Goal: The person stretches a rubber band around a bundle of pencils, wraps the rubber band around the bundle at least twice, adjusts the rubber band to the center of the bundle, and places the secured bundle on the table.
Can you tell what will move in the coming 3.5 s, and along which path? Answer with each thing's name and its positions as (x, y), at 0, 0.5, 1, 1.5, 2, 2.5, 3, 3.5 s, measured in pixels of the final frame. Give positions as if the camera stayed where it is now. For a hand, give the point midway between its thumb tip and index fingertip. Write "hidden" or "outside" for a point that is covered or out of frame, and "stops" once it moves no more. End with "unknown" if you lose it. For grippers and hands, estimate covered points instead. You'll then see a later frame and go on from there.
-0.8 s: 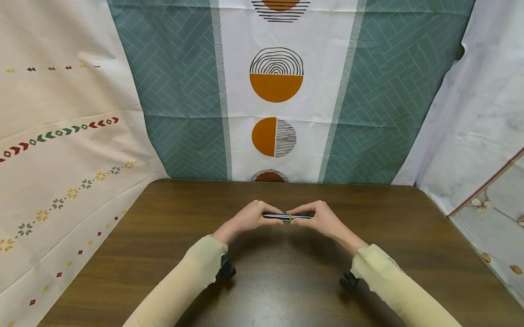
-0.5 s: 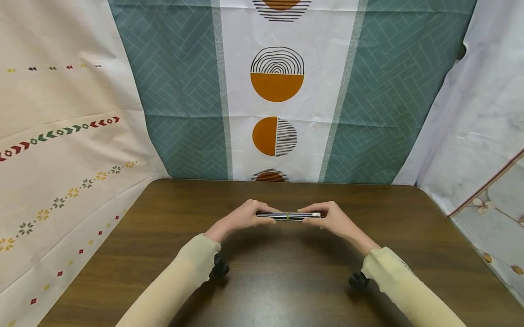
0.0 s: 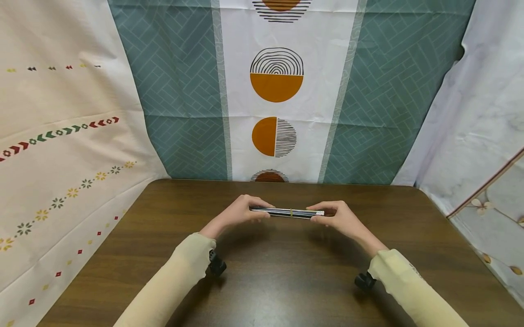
rubber-banded bundle of pencils: (287, 213) (292, 208) (291, 203) (293, 199) (293, 203) (293, 210) stops
left hand: (270, 213) (268, 208) (267, 204) (269, 198) (268, 202) (266, 208) stops
right hand: (308, 215) (311, 210) (312, 205) (314, 200) (315, 204) (315, 210) stops

